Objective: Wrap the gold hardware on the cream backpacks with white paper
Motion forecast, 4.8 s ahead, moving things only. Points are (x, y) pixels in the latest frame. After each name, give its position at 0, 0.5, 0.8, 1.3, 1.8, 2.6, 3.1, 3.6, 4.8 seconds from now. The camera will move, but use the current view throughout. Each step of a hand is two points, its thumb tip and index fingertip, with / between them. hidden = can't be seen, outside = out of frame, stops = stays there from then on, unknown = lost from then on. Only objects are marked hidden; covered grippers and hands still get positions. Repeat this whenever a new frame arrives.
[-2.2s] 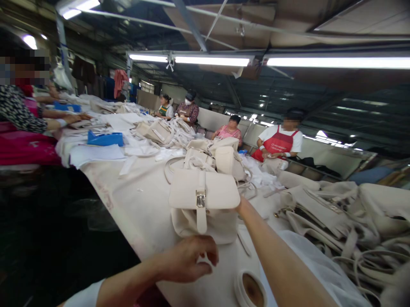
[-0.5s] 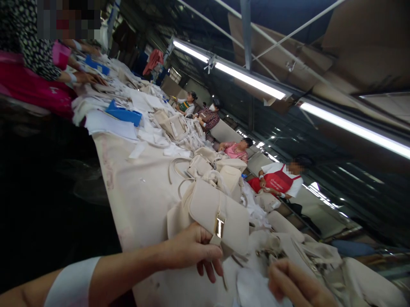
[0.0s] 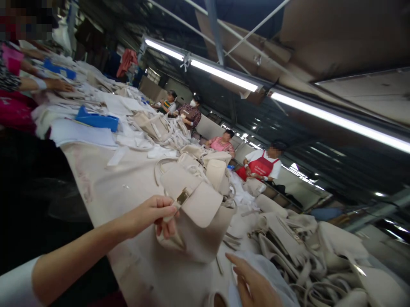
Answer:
cream backpack with gold clasp: (193, 213) (189, 221) (183, 236) (172, 232) (169, 242) (171, 239) stops
left hand: (182, 210)/(176, 218) (167, 296)/outside (234, 238)/(228, 237) (217, 238)/(218, 243) (197, 285)/(199, 290) (197, 284)/(195, 288) (192, 291)/(192, 300) (192, 288)/(192, 298) (195, 286)/(193, 290)
right hand: (237, 270)/(223, 255) (228, 237)/(224, 232) (222, 248)/(219, 236) (224, 257)/(218, 247) (222, 288)/(209, 275) (208, 301)/outside (200, 298)/(195, 295) (202, 296)/outside (202, 291)/(200, 289)

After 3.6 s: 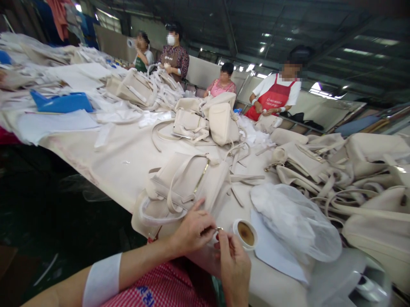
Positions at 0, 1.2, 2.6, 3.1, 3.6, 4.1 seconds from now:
cream backpack with gold clasp: (181, 194) (180, 195) (180, 196) (183, 198) (182, 195) (185, 204)
left hand: (213, 228)/(214, 235) (213, 228)/(212, 232) (213, 221)/(210, 222) (210, 234)/(214, 240) (210, 235)/(214, 241) (131, 250)/(148, 242)
right hand: (223, 232)/(217, 240) (222, 230)/(219, 229) (223, 239)/(216, 244) (219, 239)/(217, 235) (239, 248)/(229, 258) (188, 252)/(190, 231)

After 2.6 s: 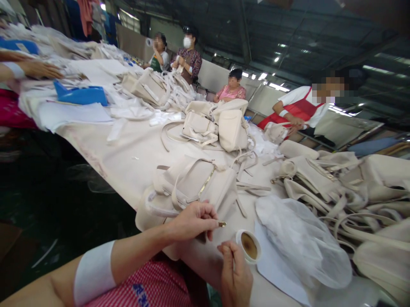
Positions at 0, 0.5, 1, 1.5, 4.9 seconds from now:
cream backpack with gold clasp: (187, 198) (189, 201) (188, 197) (192, 207) (172, 208)
left hand: (220, 227)/(216, 228) (215, 240)/(218, 247) (214, 242)/(218, 248) (136, 248)/(154, 241) (197, 223)/(203, 225)
right hand: (227, 247)/(219, 251) (223, 247)/(220, 243) (244, 259)/(233, 268) (190, 256)/(193, 235) unknown

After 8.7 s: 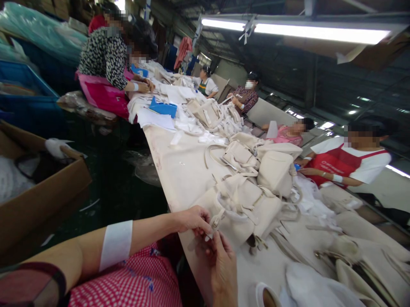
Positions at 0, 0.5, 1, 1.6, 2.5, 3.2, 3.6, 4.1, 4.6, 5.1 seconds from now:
cream backpack with gold clasp: (224, 222) (227, 223) (227, 221) (227, 221) (225, 224) (227, 222) (226, 229) (223, 229) (224, 238) (235, 227)
left hand: (214, 235)/(208, 228) (211, 236)/(207, 229) (207, 235)/(208, 228) (211, 237)/(210, 227) (217, 237)/(212, 228) (211, 244)/(209, 230) (219, 229)/(212, 221) (219, 224)/(220, 225) (228, 231)/(222, 232) (237, 224)/(230, 223)
right hand: (217, 231)/(212, 230) (212, 234)/(212, 231) (212, 235)/(217, 238) (214, 239)/(217, 238) (216, 241)/(215, 241) (213, 237)/(215, 240) (209, 243)/(210, 248) (197, 249)/(195, 252) (190, 261)/(189, 266) (249, 287)/(243, 278)

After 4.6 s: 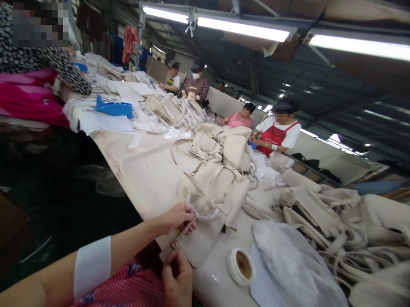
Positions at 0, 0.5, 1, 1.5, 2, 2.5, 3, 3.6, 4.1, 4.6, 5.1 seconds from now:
cream backpack with gold clasp: (197, 226) (206, 212) (205, 213) (204, 213) (200, 209) (201, 205) (201, 209) (203, 212) (206, 209) stops
white wrapping paper sheet: (263, 286) (263, 286) (263, 286) (268, 281) (192, 243) (195, 249) (190, 241) (183, 225) (189, 228) stops
left hand: (200, 219)/(195, 221) (206, 209)/(201, 210) (201, 215)/(197, 218) (201, 217)/(197, 213) (195, 228)/(193, 211) (190, 219)/(192, 210) (189, 223)/(186, 213) (174, 212)/(174, 215) (196, 219)/(199, 220) stops
right hand: (168, 262)/(168, 267) (223, 259)/(219, 254) (261, 275)/(256, 269) (279, 292)/(279, 284) (202, 256)/(208, 242) (209, 241)/(209, 242) (199, 225)/(194, 225) (192, 218)/(192, 217) (195, 222)/(199, 219) (193, 226)/(196, 219) (195, 225)/(195, 220)

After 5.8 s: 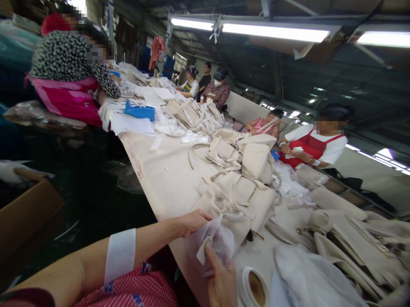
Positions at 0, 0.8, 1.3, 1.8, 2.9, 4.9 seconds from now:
white wrapping paper sheet: (210, 246) (226, 250) (222, 244) (218, 244) (220, 237) (207, 240)
left hand: (213, 234)/(217, 235) (225, 228)/(222, 221) (220, 228)/(220, 220) (216, 239)/(213, 238) (218, 245)/(214, 245) (219, 226)/(210, 225)
right hand: (209, 244)/(212, 233) (220, 269)/(227, 264) (217, 244)/(217, 250) (218, 242)/(217, 250) (220, 243)/(224, 239) (216, 256)/(215, 245)

